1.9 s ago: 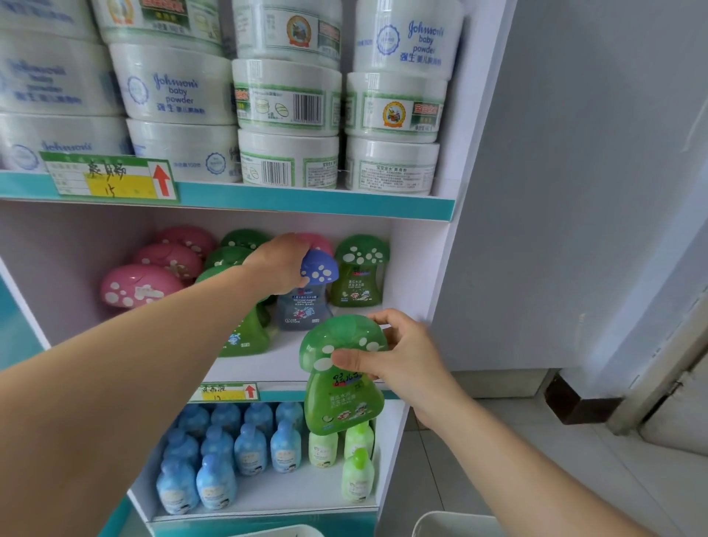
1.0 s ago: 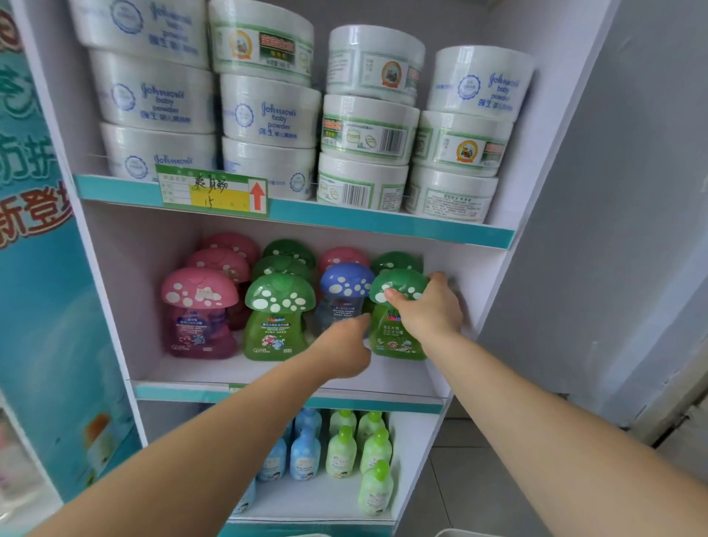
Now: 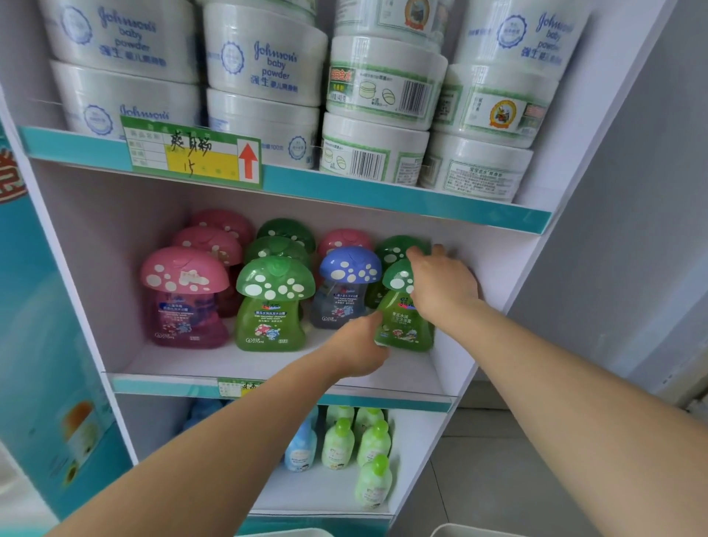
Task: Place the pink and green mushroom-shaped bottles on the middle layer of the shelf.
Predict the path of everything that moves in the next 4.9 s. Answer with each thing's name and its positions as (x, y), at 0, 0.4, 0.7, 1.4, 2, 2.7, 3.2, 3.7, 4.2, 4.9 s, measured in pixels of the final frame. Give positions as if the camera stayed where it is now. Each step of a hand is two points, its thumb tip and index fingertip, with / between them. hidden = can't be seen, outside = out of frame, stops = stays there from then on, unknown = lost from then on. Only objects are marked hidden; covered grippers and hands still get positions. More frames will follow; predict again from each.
green mushroom-shaped bottle: (406, 308) (397, 302) (398, 300) (394, 297) (395, 295) (408, 295) stops
blue mushroom-shaped bottle: (345, 286) (345, 280) (346, 280) (340, 280) (341, 281) (347, 264) stops
left hand: (385, 344)/(385, 316) (362, 329)/(369, 291) (340, 327)/(373, 287) (334, 324)/(364, 289) (327, 340)/(345, 322) (188, 507)/(204, 495) outside outside outside outside/(195, 533)
right hand: (415, 291)/(412, 250) (421, 301)/(410, 249) (421, 297)/(412, 249) (415, 292)/(408, 245) (418, 320)/(410, 275) (322, 502)/(326, 488) outside outside outside outside

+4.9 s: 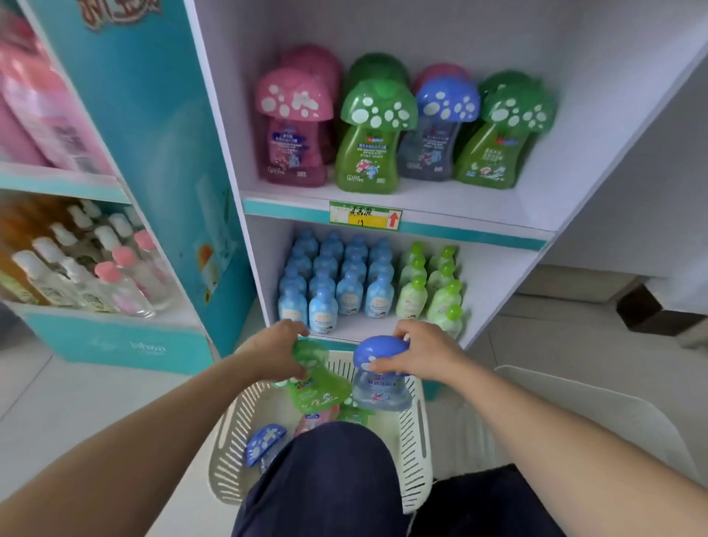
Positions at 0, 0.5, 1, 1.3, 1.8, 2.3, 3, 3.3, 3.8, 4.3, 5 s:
green mushroom-shaped bottle: (315, 380) (325, 309) (375, 190) (386, 181) (388, 189) (411, 196) (488, 175) (523, 163) (546, 151) (523, 162) (517, 159)
blue mushroom-shaped bottle: (381, 374) (412, 305) (454, 148) (457, 143) (443, 165) (438, 162) (417, 175) (417, 175) (417, 175) (417, 175) (428, 166)
left hand: (308, 374)/(310, 332) (337, 288)/(334, 238) (386, 173)/(379, 112) (401, 166)/(396, 109) (402, 176)/(400, 126) (425, 183)/(426, 133) (507, 156)/(508, 100) (559, 137)/(555, 85) (579, 133)/(577, 87) (554, 142)/(550, 105) (453, 134)/(480, 95)
right hand: (365, 367)/(394, 347) (401, 296)/(433, 279) (452, 106)/(488, 90) (449, 105)/(487, 83) (442, 126)/(470, 112) (441, 121)/(468, 106) (490, 184)/(498, 162) (523, 215)/(510, 195) (530, 255)/(520, 251) (510, 267)/(504, 263) (498, 228)/(496, 234)

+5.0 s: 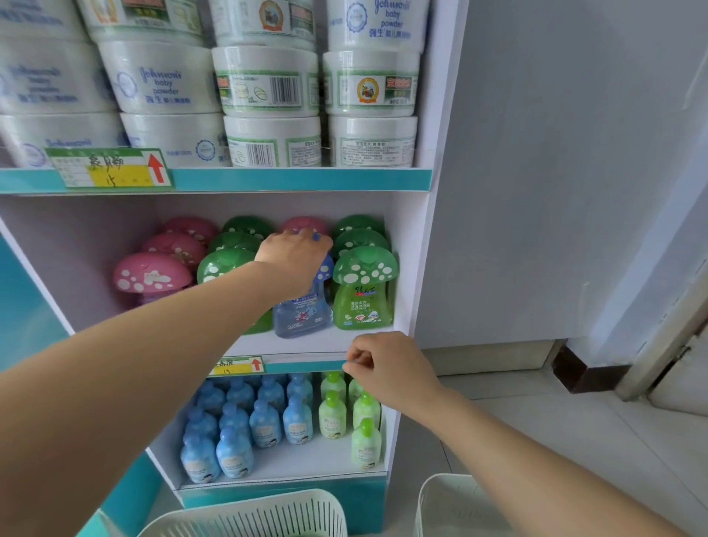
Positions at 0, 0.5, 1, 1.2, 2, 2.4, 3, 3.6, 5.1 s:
green mushroom-shaped bottle: (363, 288) (358, 286) (356, 286) (358, 285) (363, 268) stops
blue mushroom-shaped bottle: (303, 296) (304, 293) (304, 291) (304, 289) (318, 264) stops
blue mushroom-shaped bottle: hidden hidden hidden hidden outside outside outside outside (168, 383)
green mushroom-shaped bottle: hidden hidden hidden hidden hidden outside outside outside (286, 397)
left hand: (301, 277)/(320, 242) (296, 287)/(327, 247) (290, 285)/(321, 246) (282, 291)/(316, 240) (183, 452)/(199, 426) outside/(194, 529) outside outside (187, 368)/(206, 296)
right hand: (347, 359)/(349, 364) (346, 288)/(354, 242) (350, 271)/(351, 234) (343, 289)/(348, 248) (263, 471)/(268, 460) outside/(270, 532) outside outside (292, 390)/(294, 320)

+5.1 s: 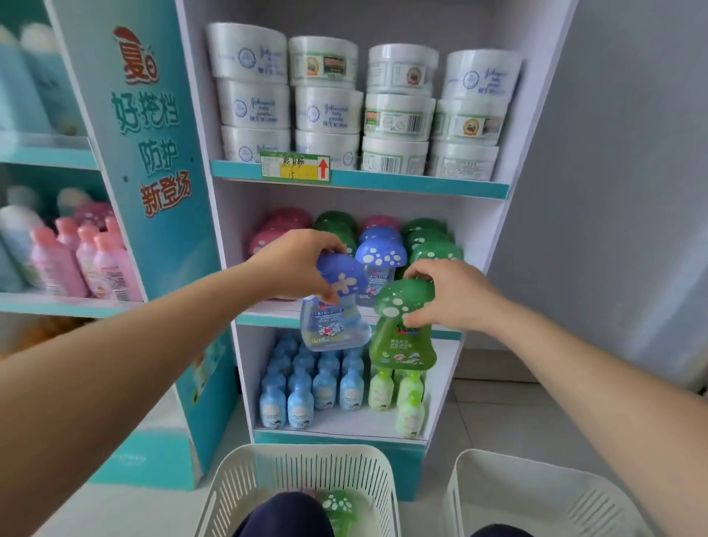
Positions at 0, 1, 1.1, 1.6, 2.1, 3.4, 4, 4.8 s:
blue mushroom-shaped bottle: (334, 304) (378, 284) stops
green mushroom-shaped bottle: (404, 326) (435, 306) (435, 300) (433, 281) (432, 293) (440, 291) stops
pink mushroom-shaped bottle: (309, 494) (309, 494) (309, 494) (309, 494) (309, 494) (309, 494) (309, 494) (303, 528)
left hand: (337, 301)/(346, 258) (386, 276)/(385, 244) (387, 275)/(386, 248) (380, 279)/(387, 239) (363, 297)/(370, 246) (287, 422)/(294, 397) (282, 506)/(289, 486) (315, 536)/outside
right hand: (402, 325)/(402, 282) (436, 302)/(435, 265) (436, 295)/(436, 259) (438, 272)/(437, 244) (439, 282)/(439, 257) (363, 421)/(361, 413) (343, 494)/(347, 489) (322, 523)/(333, 526)

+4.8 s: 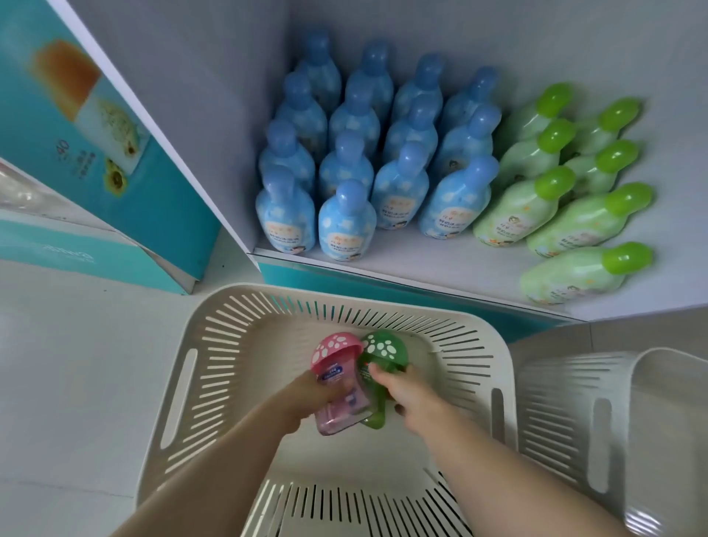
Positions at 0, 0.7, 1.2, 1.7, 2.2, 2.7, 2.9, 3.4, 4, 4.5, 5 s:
pink mushroom-shaped bottle: (340, 383) (329, 373) (363, 435) hidden hidden hidden hidden hidden hidden hidden hidden
green mushroom-shaped bottle: (379, 371) (366, 382) (432, 392) hidden hidden hidden hidden hidden hidden hidden hidden
left hand: (356, 389)/(345, 385) (345, 394)/(325, 342) (375, 343)/(359, 318) unknown
right hand: (365, 369)/(379, 370) (356, 369)/(370, 350) (415, 371)/(417, 320) unknown

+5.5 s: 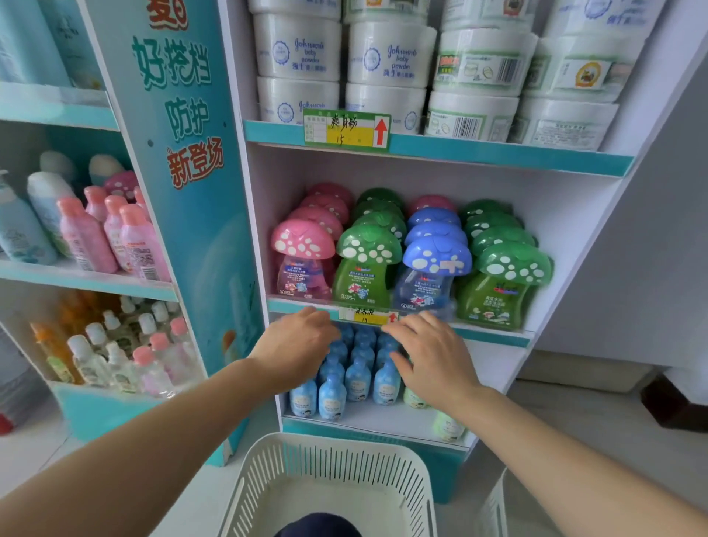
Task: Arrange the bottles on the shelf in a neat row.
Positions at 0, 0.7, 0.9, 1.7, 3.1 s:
white slotted plastic basket: (330, 493) (332, 516) (335, 514) (355, 504) (355, 504)
left hand: (312, 354)/(323, 348) (339, 425)/(346, 415) (355, 412)/(363, 404) (419, 375)/(426, 354) (424, 380)/(422, 366)
right hand: (392, 363)/(388, 337) (397, 486)/(408, 454) (402, 478)/(412, 467) (461, 406)/(449, 394) (459, 377)/(453, 372)

